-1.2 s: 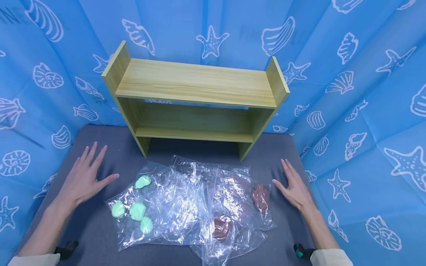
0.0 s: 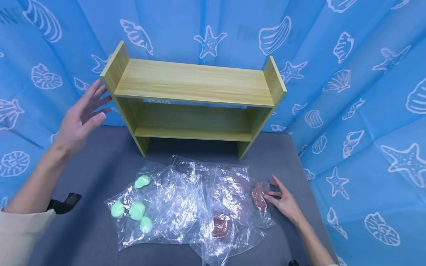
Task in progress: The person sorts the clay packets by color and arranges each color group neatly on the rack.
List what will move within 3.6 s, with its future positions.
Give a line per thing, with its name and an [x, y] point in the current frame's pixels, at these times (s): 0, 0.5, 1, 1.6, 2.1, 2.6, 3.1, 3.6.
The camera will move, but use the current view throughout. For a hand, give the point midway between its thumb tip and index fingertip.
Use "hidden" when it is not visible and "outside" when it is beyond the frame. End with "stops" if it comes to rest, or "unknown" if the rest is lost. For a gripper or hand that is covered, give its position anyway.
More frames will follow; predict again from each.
clear zip bag of brown clay: [248, 200] [248, 201] [248, 199] [245, 191] [243, 184] [239, 169] [227, 152] [201, 122]
left hand: [108, 98] [109, 82] [111, 74] [113, 63] stops
right hand: [274, 186] [270, 189] [268, 189] [269, 180] [266, 169] [265, 149] [258, 129] [239, 96]

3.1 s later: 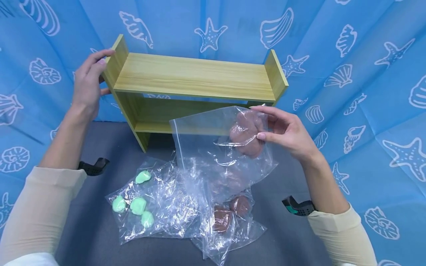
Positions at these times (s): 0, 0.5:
clear zip bag of brown clay: [228, 146] [202, 116]
right hand: [259, 123] [240, 89]

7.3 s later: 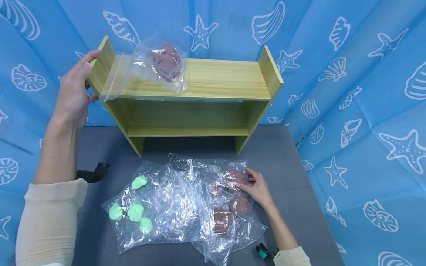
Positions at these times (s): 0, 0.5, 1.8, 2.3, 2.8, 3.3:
clear zip bag of brown clay: [222, 183] [224, 181] [228, 168] [224, 160] [219, 146] [220, 113]
right hand: [246, 176] [243, 178] [250, 165] [255, 160] [262, 145] [262, 114]

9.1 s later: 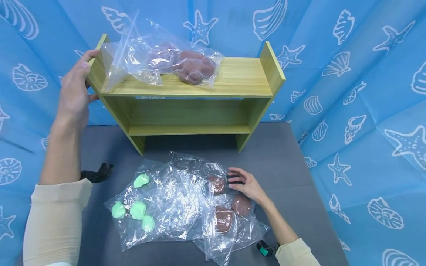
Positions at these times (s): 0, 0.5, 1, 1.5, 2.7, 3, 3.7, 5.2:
clear zip bag of brown clay: [202, 174] [201, 174] [200, 174] [201, 173] [221, 158] [224, 159] [229, 153] [224, 105]
right hand: [232, 178] [227, 182] [220, 182] [224, 176] [244, 157] [247, 156] [257, 148] [276, 101]

